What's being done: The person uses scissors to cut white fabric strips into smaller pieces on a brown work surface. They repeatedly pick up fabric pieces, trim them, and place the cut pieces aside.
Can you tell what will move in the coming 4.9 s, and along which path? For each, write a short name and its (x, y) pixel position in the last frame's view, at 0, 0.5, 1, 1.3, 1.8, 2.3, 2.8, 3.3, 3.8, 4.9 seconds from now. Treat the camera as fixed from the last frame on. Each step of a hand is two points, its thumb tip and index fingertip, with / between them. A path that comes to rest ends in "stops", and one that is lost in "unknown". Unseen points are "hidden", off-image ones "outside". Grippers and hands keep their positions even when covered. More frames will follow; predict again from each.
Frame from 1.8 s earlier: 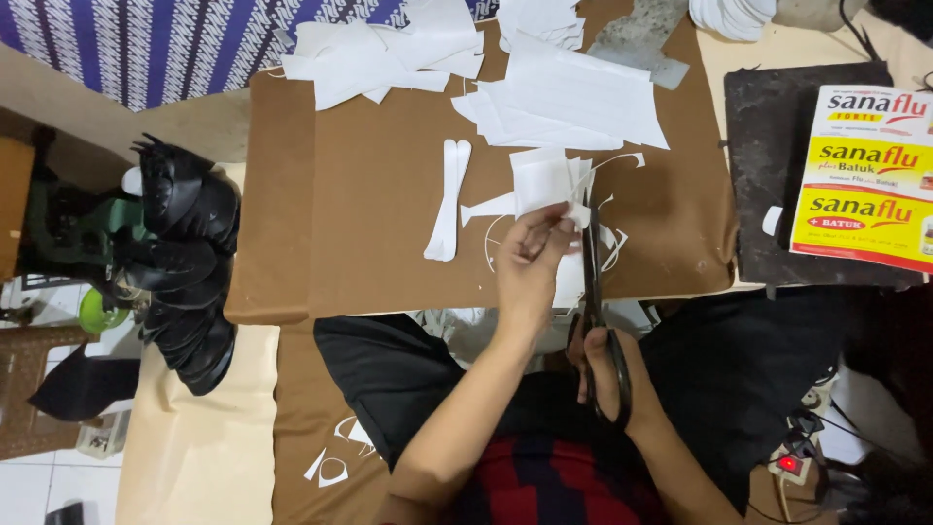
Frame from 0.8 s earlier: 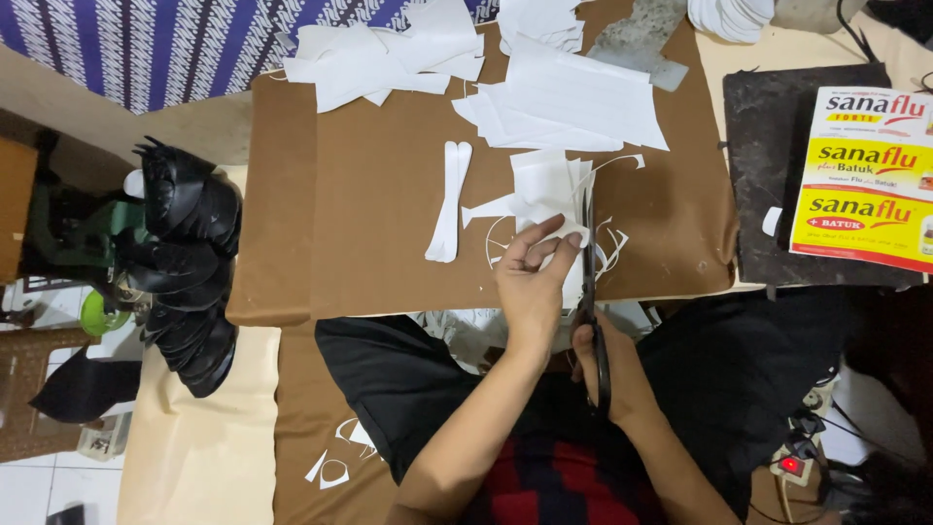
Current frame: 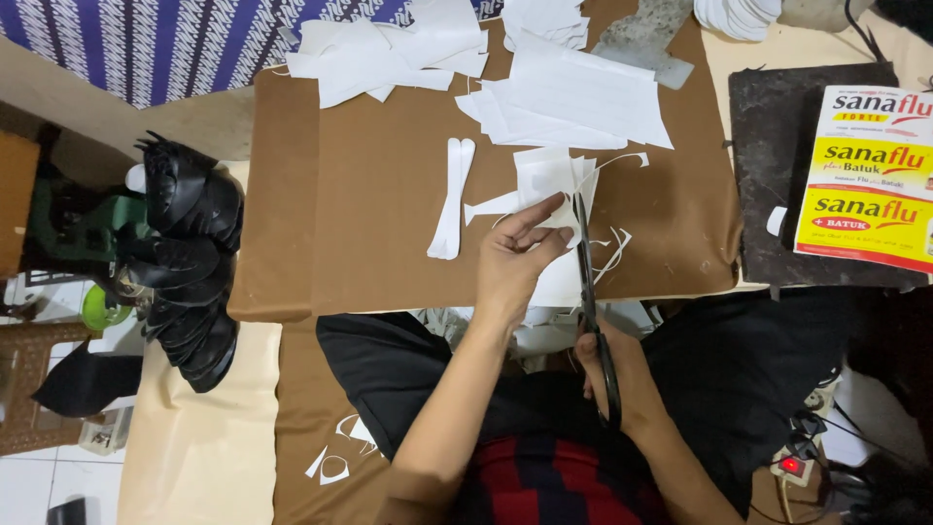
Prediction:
left hand: (569, 233)/(562, 197) (570, 232)/(569, 196) (567, 227)/(561, 186) (575, 240)/(569, 192) (573, 241)/(569, 193) (572, 233)/(566, 178) (579, 241)/(572, 188) (575, 229)/(571, 172) (577, 237)/(575, 184) (581, 243)/(577, 190)
right hand: (585, 339)/(572, 354) (586, 338)/(586, 365) (586, 341)/(588, 367) (589, 342)/(579, 359) (585, 337)/(587, 364) (585, 345)/(582, 366) (582, 332)/(586, 361) (583, 342)/(581, 365) (583, 336)/(585, 359) (583, 336)/(575, 354)

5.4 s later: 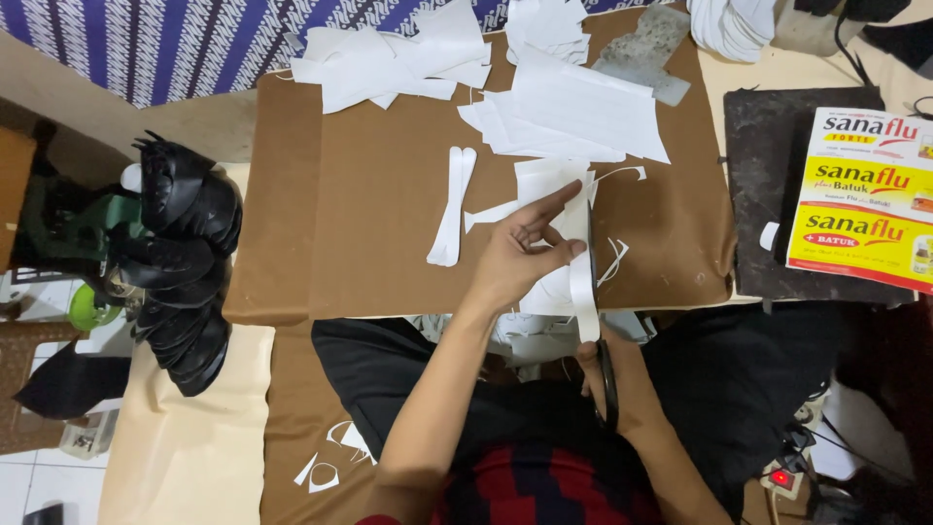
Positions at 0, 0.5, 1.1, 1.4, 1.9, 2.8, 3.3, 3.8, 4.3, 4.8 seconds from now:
left hand: (583, 246)/(577, 189) (584, 247)/(578, 191) (588, 257)/(578, 195) (586, 256)/(578, 196) (576, 223)/(571, 237) (572, 220)/(574, 225) (583, 228)/(577, 223) (575, 239)/(577, 233) (556, 239)/(550, 238) (562, 205)/(570, 181)
right hand: (586, 344)/(565, 345) (581, 337)/(572, 352) (587, 340)/(565, 329) (582, 339)/(564, 330) (580, 347)/(570, 359) (594, 325)/(591, 359) (601, 326)/(584, 350) (609, 337)/(592, 363) (605, 322)/(621, 353) (566, 280)/(599, 260)

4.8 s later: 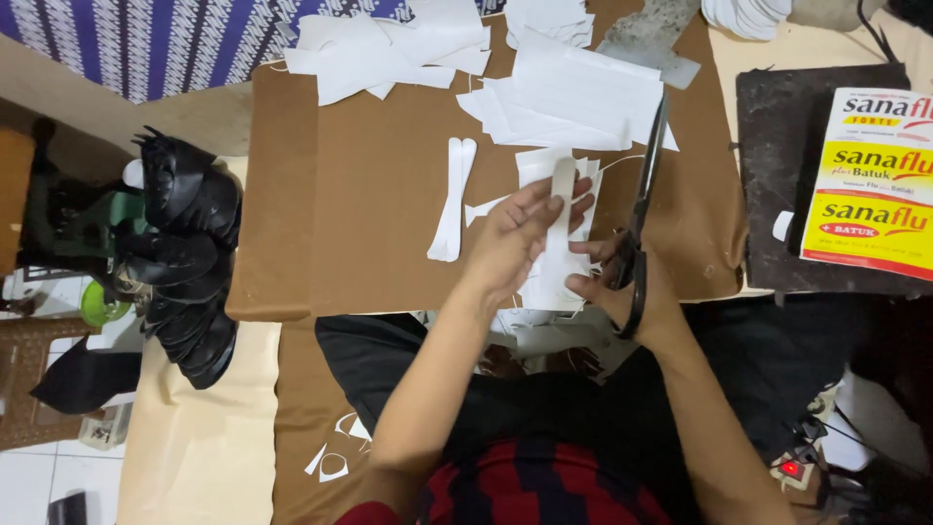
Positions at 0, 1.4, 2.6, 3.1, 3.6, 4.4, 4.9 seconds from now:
left hand: (563, 200)/(572, 174) (443, 190)/(435, 181) (538, 188)/(522, 193) (536, 196)/(521, 199) (532, 194)/(520, 202) (564, 230)/(515, 180) (549, 231)/(547, 189)
right hand: (568, 276)/(603, 255) (584, 268)/(606, 274) (593, 262)/(619, 250) (646, 295)/(673, 283) (606, 312)/(620, 294) (581, 266)/(613, 263) (583, 369)/(576, 339)

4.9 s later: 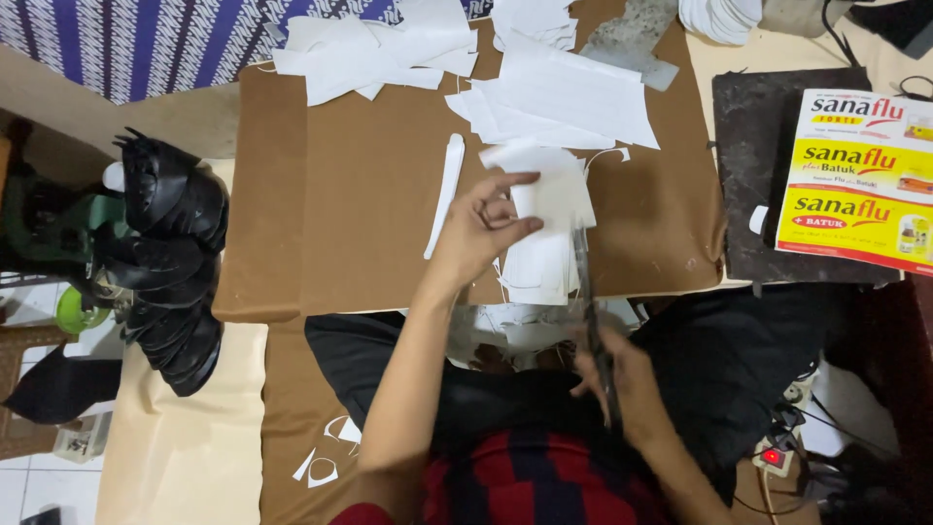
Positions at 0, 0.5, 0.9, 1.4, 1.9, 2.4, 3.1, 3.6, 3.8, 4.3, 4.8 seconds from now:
left hand: (540, 221)/(537, 181) (557, 247)/(550, 183) (566, 257)/(558, 212) (568, 258)/(570, 211) (563, 259)/(562, 214) (574, 268)/(573, 213) (578, 281)/(578, 226) stops
right hand: (574, 358)/(566, 329) (573, 344)/(565, 346) (581, 350)/(570, 362) (575, 349)/(578, 364) (574, 362)/(569, 364) (580, 382)/(573, 378) (594, 394)/(581, 388) (595, 398)/(580, 386) (593, 396)/(582, 384) (594, 392)/(584, 391) (586, 375)/(588, 396)

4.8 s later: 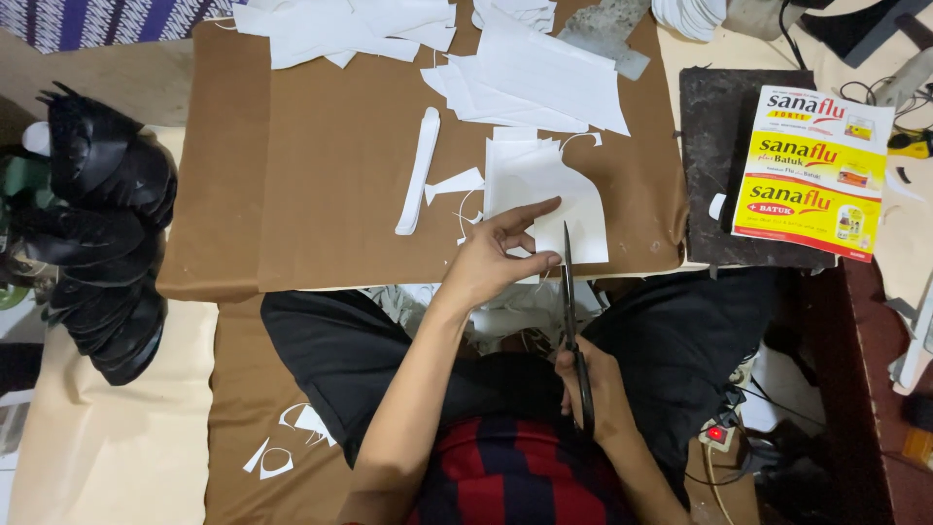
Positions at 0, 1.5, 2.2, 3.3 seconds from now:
right hand: (557, 350)/(557, 372) (550, 351)/(555, 375) (559, 352)/(556, 372) (551, 328)/(550, 358)

